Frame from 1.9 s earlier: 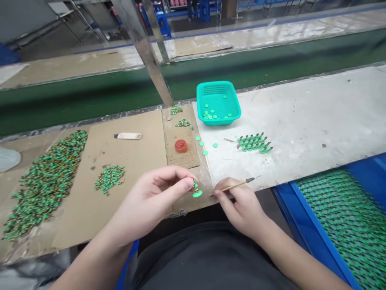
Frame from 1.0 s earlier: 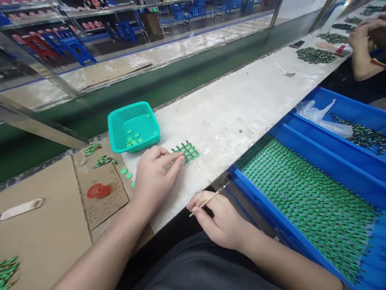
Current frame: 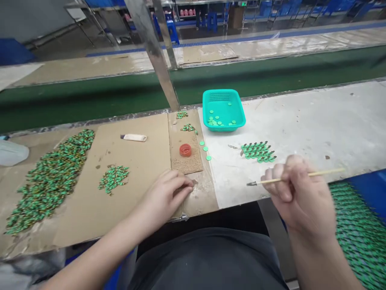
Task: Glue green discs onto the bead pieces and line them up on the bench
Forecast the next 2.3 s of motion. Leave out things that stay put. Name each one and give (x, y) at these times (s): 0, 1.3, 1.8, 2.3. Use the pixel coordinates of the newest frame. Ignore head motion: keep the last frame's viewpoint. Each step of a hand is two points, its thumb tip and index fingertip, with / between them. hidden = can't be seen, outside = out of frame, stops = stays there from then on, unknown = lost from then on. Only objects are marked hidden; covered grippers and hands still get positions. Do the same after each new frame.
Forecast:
wooden glue applicator stick with needle tip: (296, 176) (197, 137) (197, 137) (198, 176)
right hand: (291, 162)/(288, 187) (181, 146)/(183, 153) (180, 146)/(183, 153) (188, 177)/(183, 175)

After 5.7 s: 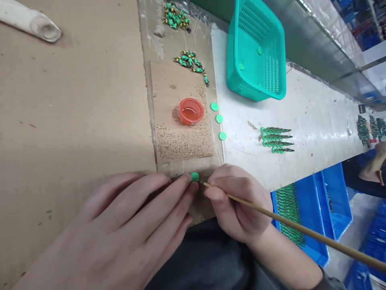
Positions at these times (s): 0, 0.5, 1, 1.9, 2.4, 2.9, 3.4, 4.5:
wooden glue applicator stick with needle tip: (283, 221) (280, 216) (274, 176) (261, 179) (258, 205) (249, 203) (277, 193) (305, 176)
right hand: (206, 194)/(205, 202) (204, 194)/(205, 201) (223, 172)/(221, 182) (238, 170)/(228, 180) (241, 187)/(223, 186) (244, 192)/(228, 169) (269, 195)/(275, 192) (307, 175)/(272, 185)

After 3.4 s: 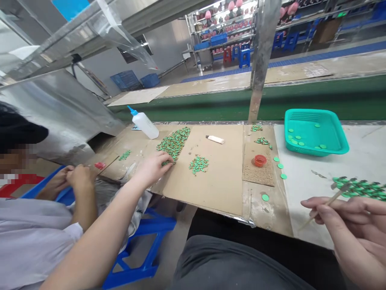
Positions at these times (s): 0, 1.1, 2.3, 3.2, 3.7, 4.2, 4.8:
wooden glue applicator stick with needle tip: (324, 206) (338, 189) (316, 187) (280, 179) (314, 177) (295, 177) (284, 175)
small green disc: (265, 197) (265, 197) (265, 197) (267, 192) (268, 190) (267, 191) hidden
green and gold bead piece: hidden (264, 182) (268, 189) (269, 189) (270, 189) (270, 190) hidden
left hand: (174, 163)/(171, 158) (266, 181)/(256, 182) (263, 189)/(266, 192) (266, 190)/(265, 192) (265, 189)/(269, 190) (266, 191)/(264, 192) (266, 190)/(261, 192)
right hand: (311, 201)/(329, 210) (325, 182)/(308, 191) (300, 192)/(291, 197) (269, 188)/(262, 191) (286, 185)/(288, 194) (276, 186)/(273, 196) (271, 184)/(266, 188)

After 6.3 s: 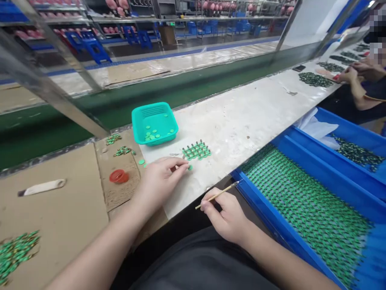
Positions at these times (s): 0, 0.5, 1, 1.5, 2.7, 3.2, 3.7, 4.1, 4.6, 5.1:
wooden glue applicator stick with needle tip: (217, 195) (231, 189) (225, 191) (184, 196) (118, 162) (117, 167) (122, 199) (132, 216) (137, 214) (130, 204)
small green disc: hidden hidden hidden hidden (139, 215) (141, 213) (143, 212) (149, 209) (147, 210) (143, 209)
left hand: (185, 166)/(187, 169) (186, 153)/(186, 154) (148, 177)/(151, 179) (134, 213)/(140, 217) (131, 247)/(137, 227) unknown
right hand: (201, 204)/(201, 211) (217, 195)/(214, 200) (220, 200)/(210, 193) (182, 189)/(175, 202) (108, 177)/(109, 183) (108, 180)/(111, 187) (127, 204)/(112, 204) (128, 216)/(118, 220) (130, 217)/(123, 220) (129, 211)/(117, 212)

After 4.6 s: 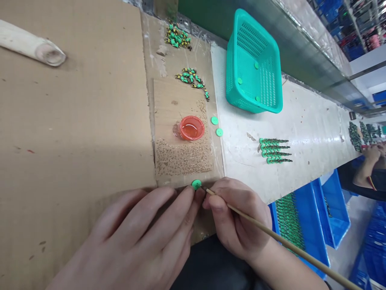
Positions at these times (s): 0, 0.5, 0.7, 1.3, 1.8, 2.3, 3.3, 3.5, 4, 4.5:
wooden glue applicator stick with needle tip: (277, 237) (289, 224) (323, 172) (251, 106) (251, 106) (249, 103) (280, 211) (279, 211) (296, 193) (301, 189)
left hand: (180, 237)/(198, 214) (181, 235)/(201, 208) (186, 231)/(201, 199) (190, 226)/(202, 197) (189, 227)/(202, 197) (189, 227)/(199, 194) (183, 236)/(197, 208) (181, 236)/(196, 208) (187, 231)/(202, 196) (193, 233)/(199, 210)
right hand: (207, 203)/(209, 212) (221, 200)/(219, 203) (238, 161)/(238, 172) (197, 115)/(203, 139) (198, 113)/(205, 139) (201, 111)/(210, 138) (214, 196)/(219, 211) (213, 196)/(220, 211) (242, 185)/(241, 197) (257, 186)/(251, 194)

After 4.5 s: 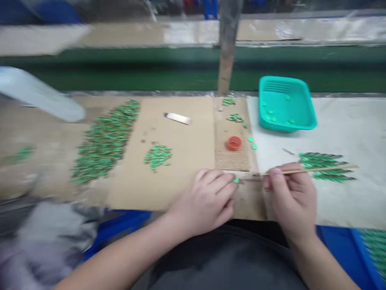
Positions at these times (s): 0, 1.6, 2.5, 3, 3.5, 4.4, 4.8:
wooden glue applicator stick with needle tip: (302, 171) hidden (280, 171) (272, 162) (287, 170) (266, 162) (243, 178)
small green disc: (236, 180) (229, 175) (229, 175) (229, 175) (231, 174) (234, 178) hidden
green and gold bead piece: hidden hidden hidden (233, 172) (235, 174) (239, 178) hidden
left hand: (230, 198)/(234, 188) (107, 167)/(98, 164) (244, 179)/(225, 169) (232, 170)/(229, 170) (235, 173)/(232, 173) stops

